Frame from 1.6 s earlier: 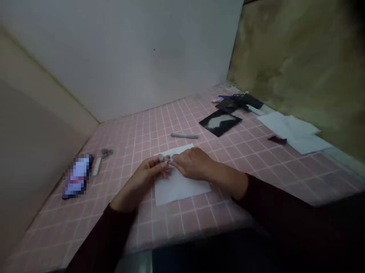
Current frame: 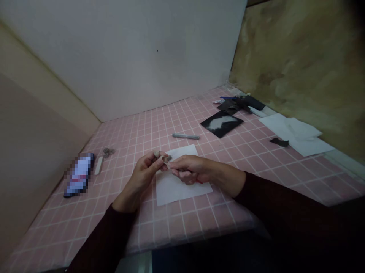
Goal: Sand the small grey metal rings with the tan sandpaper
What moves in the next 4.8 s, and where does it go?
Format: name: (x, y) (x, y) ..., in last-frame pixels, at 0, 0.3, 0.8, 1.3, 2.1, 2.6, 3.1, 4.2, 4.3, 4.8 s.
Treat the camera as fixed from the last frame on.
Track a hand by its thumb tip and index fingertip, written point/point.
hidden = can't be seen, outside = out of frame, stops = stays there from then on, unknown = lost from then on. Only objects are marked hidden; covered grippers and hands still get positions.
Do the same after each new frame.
left hand: (165, 159)/(167, 156) (166, 162)/(167, 165) (165, 159)/(167, 159) (164, 159)/(165, 157) (165, 161)/(166, 166) (163, 160)/(166, 164) (165, 160)/(167, 162) (164, 158)/(166, 158) (165, 158)/(166, 162) (165, 158)/(165, 159)
right hand: (168, 165)/(175, 174) (172, 161)/(177, 165) (171, 163)/(179, 171) (168, 165)/(175, 175) (172, 162)/(178, 166) (171, 162)/(179, 169) (168, 164)/(178, 174) (167, 164)/(176, 175) (170, 162)/(178, 170) (168, 164)/(178, 173)

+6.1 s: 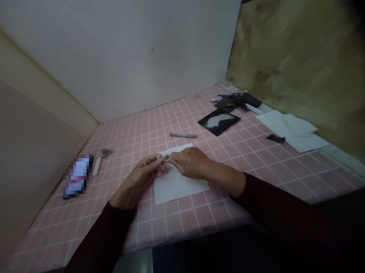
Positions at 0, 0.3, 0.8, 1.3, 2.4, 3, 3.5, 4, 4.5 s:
left hand: (163, 161)/(165, 163) (159, 158)/(161, 156) (160, 158)/(161, 157) (161, 159)/(162, 160) (161, 160)/(160, 162) (162, 162)/(162, 167) (163, 163)/(162, 167) (164, 164)/(163, 165) (162, 160)/(161, 157)
right hand: (169, 161)/(175, 164) (165, 163)/(174, 173) (165, 163)/(174, 173) (166, 162)/(174, 170) (168, 159)/(175, 164) (168, 163)/(174, 168) (167, 165)/(174, 169) (166, 165)/(175, 172) (165, 163)/(175, 173)

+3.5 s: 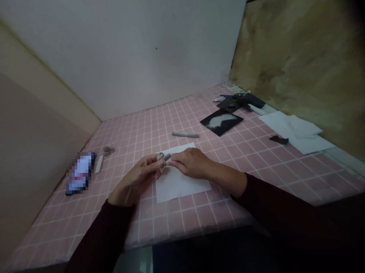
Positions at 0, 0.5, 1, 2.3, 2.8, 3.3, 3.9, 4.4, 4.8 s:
left hand: (166, 162)/(165, 166) (166, 162)/(166, 164) (164, 158)/(163, 156) (165, 160)/(164, 163) (164, 158)/(163, 161) (164, 157)/(163, 157) (164, 159)/(163, 159) (163, 158)/(162, 155) (164, 156)/(163, 158)

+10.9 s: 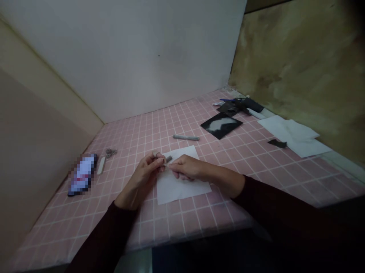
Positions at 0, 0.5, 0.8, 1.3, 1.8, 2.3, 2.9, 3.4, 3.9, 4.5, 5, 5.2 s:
left hand: (164, 159)/(163, 159) (165, 158)/(164, 159) (166, 159)/(166, 166) (166, 162)/(164, 159) (165, 161)/(164, 160) (165, 161)/(164, 160) (166, 161)/(164, 161) (166, 161)/(165, 162) (167, 162)/(165, 165) (167, 162)/(165, 163) (166, 160)/(164, 161) (168, 163)/(167, 161)
right hand: (169, 165)/(177, 176) (172, 163)/(178, 169) (172, 163)/(178, 166) (172, 164)/(181, 173) (170, 164)/(179, 174) (171, 164)/(178, 171) (171, 164)/(178, 173) (171, 164)/(178, 171) (171, 165)/(177, 171) (171, 164)/(179, 171) (171, 165)/(178, 172) (172, 166)/(176, 169)

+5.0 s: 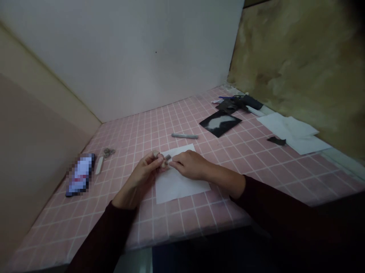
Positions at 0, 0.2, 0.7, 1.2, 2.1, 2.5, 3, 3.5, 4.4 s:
left hand: (164, 159)/(162, 160) (167, 162)/(165, 160) (167, 162)/(169, 166) (168, 162)/(168, 163) (164, 160)/(165, 157) (165, 160)/(165, 159) (164, 159)/(164, 158) (164, 161)/(165, 160) (163, 159)/(161, 155)

